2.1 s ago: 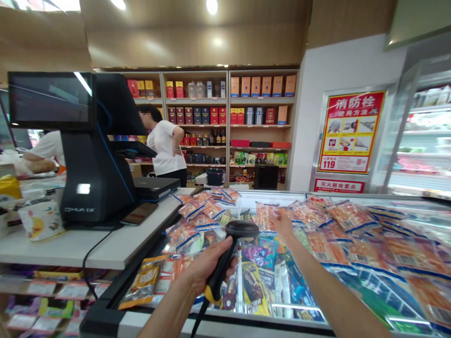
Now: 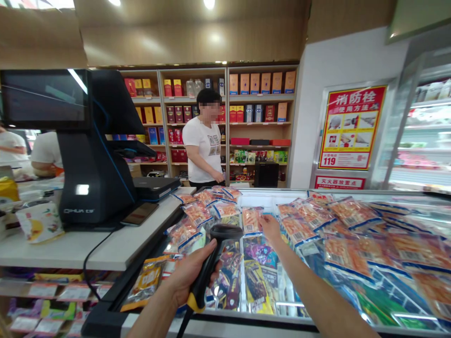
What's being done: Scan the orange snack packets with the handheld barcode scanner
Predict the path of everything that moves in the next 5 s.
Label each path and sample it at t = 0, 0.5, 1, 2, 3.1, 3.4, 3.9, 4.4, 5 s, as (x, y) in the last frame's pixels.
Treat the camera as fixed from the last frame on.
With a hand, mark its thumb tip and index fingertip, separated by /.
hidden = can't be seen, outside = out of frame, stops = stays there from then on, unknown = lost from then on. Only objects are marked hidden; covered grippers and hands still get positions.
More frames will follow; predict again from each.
black and yellow barcode scanner: (213, 257) (230, 252) (194, 243) (213, 249) (189, 239) (146, 244) (140, 249) (178, 240) (209, 239)
orange snack packet: (252, 221) (269, 213) (308, 215) (307, 215) hidden hidden hidden hidden hidden
orange snack packet: (186, 283) (186, 283) (186, 283) (254, 218) (313, 199) (318, 212) stops
orange snack packet: (183, 233) (183, 233) (183, 233) (183, 233) (183, 233) (183, 233) (176, 238) (233, 239) (232, 239)
left hand: (216, 241)/(220, 259) (232, 237)/(238, 251) (199, 228)/(203, 244) (214, 232)/(223, 243) (191, 224)/(199, 233) (150, 229)/(160, 237) (144, 233)/(152, 248) (180, 226)/(186, 243) (210, 223)/(220, 233)
right hand: (259, 217)/(259, 221) (278, 211)/(278, 213) (316, 214)/(315, 213) (264, 219)/(262, 219) (301, 200)/(305, 194) (185, 254)/(188, 246) (176, 247)/(179, 243) (239, 238)/(241, 227) (237, 235)/(241, 240)

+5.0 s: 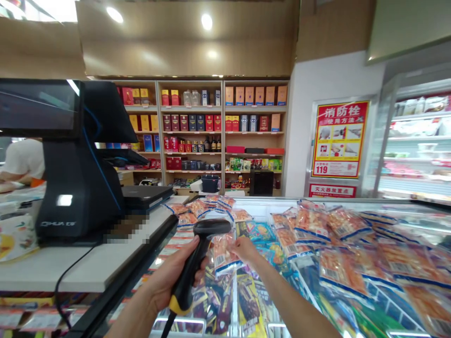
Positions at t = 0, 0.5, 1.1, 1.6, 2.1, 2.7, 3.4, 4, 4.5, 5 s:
black and yellow barcode scanner: (198, 255) (222, 265) (227, 252) (203, 246) (198, 248) (196, 258) (202, 263) (222, 271) (198, 246) (183, 252)
orange snack packet: (224, 253) (268, 215) (311, 195) (316, 212) stops
orange snack packet: (241, 216) (241, 216) (241, 216) (241, 216) (240, 216) (243, 225) (248, 256) (259, 220) (258, 213) (263, 220)
left hand: (200, 238)/(210, 248) (223, 245)/(235, 259) (229, 232)/(236, 247) (206, 231)/(210, 246) (199, 234)/(205, 250) (197, 240)/(206, 253) (206, 244)/(211, 264) (224, 249)/(234, 265) (202, 231)/(208, 243) (188, 237)/(192, 250)
right hand: (230, 248)/(234, 254) (273, 217)/(274, 220) (319, 197)/(321, 200) (268, 211)/(267, 205) (245, 220)/(240, 217) (247, 226)/(249, 230) (255, 251)/(259, 241) (271, 220)/(273, 211) (267, 209)/(264, 204) (226, 228)/(232, 234)

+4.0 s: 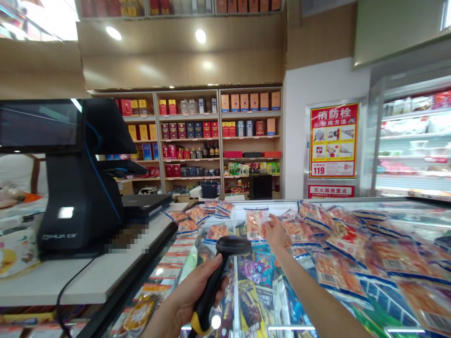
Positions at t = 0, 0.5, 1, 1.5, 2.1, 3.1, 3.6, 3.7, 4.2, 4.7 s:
black and yellow barcode scanner: (218, 274) (196, 252) (182, 258) (183, 263) (202, 262) (206, 263) (187, 247) (187, 245) (183, 247) (172, 259)
orange snack packet: (217, 231) (217, 231) (218, 232) (241, 234) (258, 264) (245, 223) (273, 207) (281, 216) stops
orange snack packet: hidden hidden hidden hidden hidden (222, 207) (222, 207) (222, 207) (222, 211) (213, 237)
left hand: (220, 252)/(230, 268) (199, 236)/(206, 248) (186, 243)/(190, 256) (187, 243)/(197, 253) (203, 245)/(213, 252) (209, 244)/(215, 260) (190, 234)/(195, 248) (187, 235)/(192, 252) (182, 237)/(189, 250) (174, 243)/(180, 262)
right hand: (268, 223)/(269, 214) (264, 212)/(260, 207) (224, 233)/(231, 238) (243, 236)/(239, 230) (252, 251)/(254, 242) (255, 215)/(254, 217) (266, 202)/(268, 197) (240, 209)/(242, 203) (226, 224)/(225, 219) (222, 234)/(224, 242)

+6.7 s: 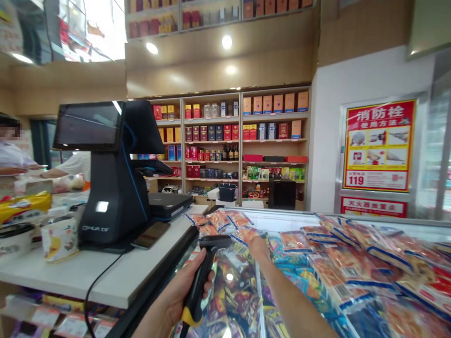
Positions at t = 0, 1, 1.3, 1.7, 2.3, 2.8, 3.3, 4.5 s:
black and yellow barcode scanner: (204, 272) (240, 269) (218, 264) (203, 266) (201, 265) (217, 282) (223, 289) (230, 291)
orange snack packet: (247, 235) (316, 207) (336, 221) (341, 226) stops
orange snack packet: (238, 219) (238, 219) (238, 219) (240, 223) (246, 229) (268, 248) (269, 255) (289, 252)
left hand: (208, 250)/(214, 270) (244, 246)/(253, 259) (223, 245)/(228, 261) (205, 247)/(210, 270) (204, 247)/(209, 267) (221, 260)/(229, 272) (228, 265)/(235, 282) (239, 269)/(241, 293)
right hand: (250, 240)/(252, 244) (335, 221)/(332, 223) (353, 216)/(354, 216) (246, 227)/(249, 226) (248, 238)/(247, 235) (277, 264)/(272, 266) (275, 269)/(270, 267) (299, 256)/(291, 247)

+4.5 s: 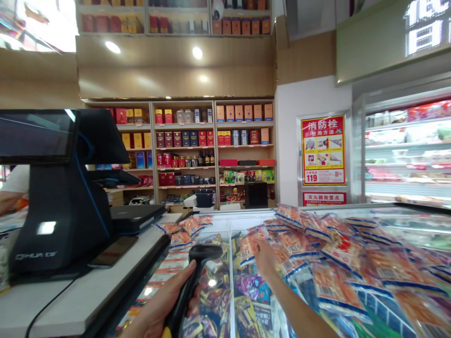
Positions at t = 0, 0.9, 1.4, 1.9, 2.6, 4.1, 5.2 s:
black and yellow barcode scanner: (192, 282) (150, 270) (150, 267) (150, 265) (158, 280) (198, 282) (134, 296)
orange snack packet: (202, 221) (202, 221) (197, 222) (197, 238) (219, 236) (257, 248) (260, 249)
orange snack packet: (190, 225) (190, 225) (190, 225) (190, 225) (190, 225) (190, 225) (188, 275)
left hand: (199, 262)/(202, 281) (153, 259)/(157, 278) unknown
right hand: (259, 246)/(254, 240) (211, 236)/(216, 229) (194, 228)/(200, 228) (192, 246)/(199, 256) (226, 239)/(224, 241) (263, 250)/(260, 236) (200, 263)/(201, 271)

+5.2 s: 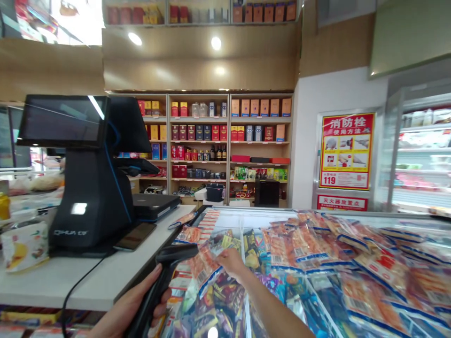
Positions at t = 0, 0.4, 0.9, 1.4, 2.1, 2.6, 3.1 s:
black and yellow barcode scanner: (162, 284) (210, 285) (238, 286) (228, 280) (192, 288) (134, 295) (146, 281)
orange snack packet: (205, 267) (269, 229) (281, 233) (282, 234) (281, 237) (273, 236) (273, 236)
left hand: (165, 268)/(169, 292) (212, 270)/(217, 297) (241, 266)/(247, 293) (231, 263)/(235, 288) (199, 264)/(204, 284) (147, 271)/(147, 292) (149, 267)/(154, 289)
right hand: (218, 257)/(218, 265) (276, 238)/(273, 240) (287, 240)/(283, 241) (287, 238)/(284, 228) (271, 241)/(272, 229) (204, 250)/(204, 241) (201, 245)/(200, 246)

